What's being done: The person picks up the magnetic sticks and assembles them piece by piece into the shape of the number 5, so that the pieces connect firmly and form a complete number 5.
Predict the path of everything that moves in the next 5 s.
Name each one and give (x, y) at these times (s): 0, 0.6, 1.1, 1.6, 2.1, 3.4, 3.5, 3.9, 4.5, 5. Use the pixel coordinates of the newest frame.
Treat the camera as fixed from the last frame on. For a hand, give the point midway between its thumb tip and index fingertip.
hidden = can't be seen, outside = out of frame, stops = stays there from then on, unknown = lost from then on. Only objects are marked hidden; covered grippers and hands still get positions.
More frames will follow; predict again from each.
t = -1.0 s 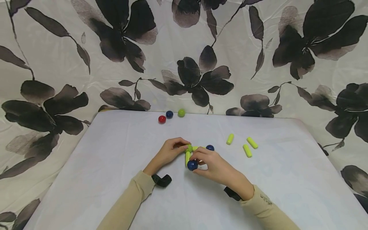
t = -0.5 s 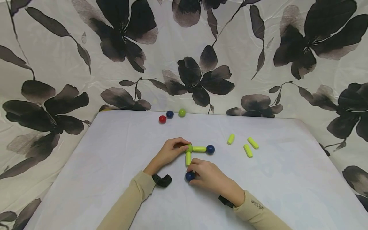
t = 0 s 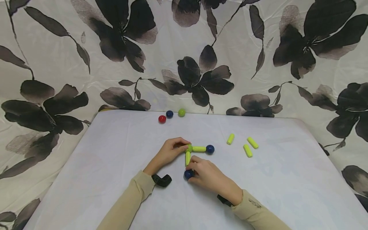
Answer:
dark blue magnetic ball: (189, 174) (188, 170) (188, 170) (188, 171) (188, 171) (189, 168) (189, 167) (190, 161) (189, 156) (189, 156)
dark blue magnetic ball: (210, 149) (210, 149) (210, 149) (210, 149) (210, 149) (210, 147) (210, 146) (211, 141) (209, 137) (209, 137)
green magnetic ball: (189, 148) (189, 149) (189, 148) (189, 148) (189, 148) (190, 147) (190, 146) (191, 140) (190, 136) (189, 136)
lime magnetic stick: (199, 149) (199, 149) (199, 149) (199, 149) (199, 149) (199, 147) (199, 146) (200, 141) (199, 137) (199, 137)
lime magnetic stick: (187, 158) (187, 158) (187, 158) (187, 158) (187, 158) (189, 157) (188, 155) (190, 149) (189, 145) (189, 144)
left hand: (184, 145) (184, 145) (184, 144) (184, 145) (184, 145) (184, 143) (184, 142) (185, 137) (184, 132) (179, 140)
right hand: (182, 175) (181, 171) (181, 171) (182, 169) (183, 171) (198, 147) (205, 141) (225, 133) (226, 136) (225, 138)

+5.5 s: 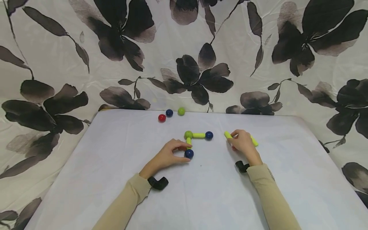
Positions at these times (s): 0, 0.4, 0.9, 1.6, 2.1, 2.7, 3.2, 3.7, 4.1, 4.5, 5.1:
lime magnetic stick: (228, 136) (226, 131) (214, 130) (203, 150) (201, 153) stops
right hand: (223, 137) (221, 133) (210, 132) (199, 150) (198, 153) stops

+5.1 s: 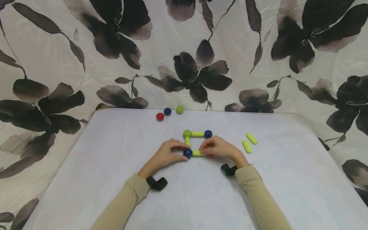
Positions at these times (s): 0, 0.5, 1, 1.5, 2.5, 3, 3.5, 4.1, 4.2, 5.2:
green magnetic ball: (179, 110) (179, 110) (179, 110) (179, 110) (189, 115) (193, 111) (205, 109) (212, 131) (212, 136) (211, 153)
right hand: (195, 151) (192, 134) (183, 110) (176, 112) (183, 117) (186, 113) (197, 110) (204, 131) (205, 137) (202, 153)

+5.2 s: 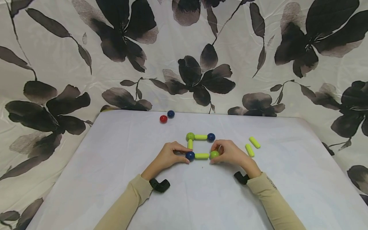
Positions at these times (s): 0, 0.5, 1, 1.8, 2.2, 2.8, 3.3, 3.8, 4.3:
right hand: (205, 156) (204, 157) (204, 157) (204, 158) (204, 158) (204, 157) (205, 157) (206, 158) (213, 148)

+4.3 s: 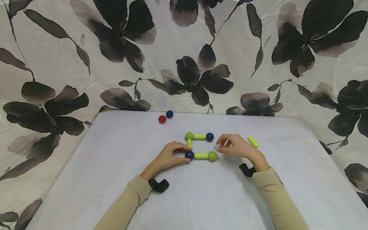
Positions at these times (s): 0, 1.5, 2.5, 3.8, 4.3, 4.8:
lime magnetic stick: hidden (246, 150) (224, 154) (214, 168) stops
right hand: (212, 147) (238, 147) (216, 149) (206, 156) stops

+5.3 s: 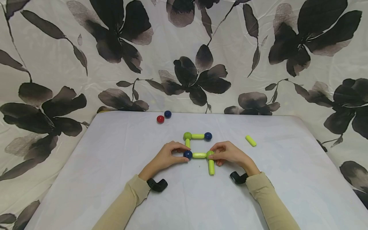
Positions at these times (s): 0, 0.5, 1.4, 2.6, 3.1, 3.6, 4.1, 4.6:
red magnetic ball: (160, 119) (160, 119) (160, 120) (168, 138) (200, 161) (212, 177) stops
left hand: (184, 154) (177, 141) (158, 118) (165, 137) (197, 159) (208, 178) stops

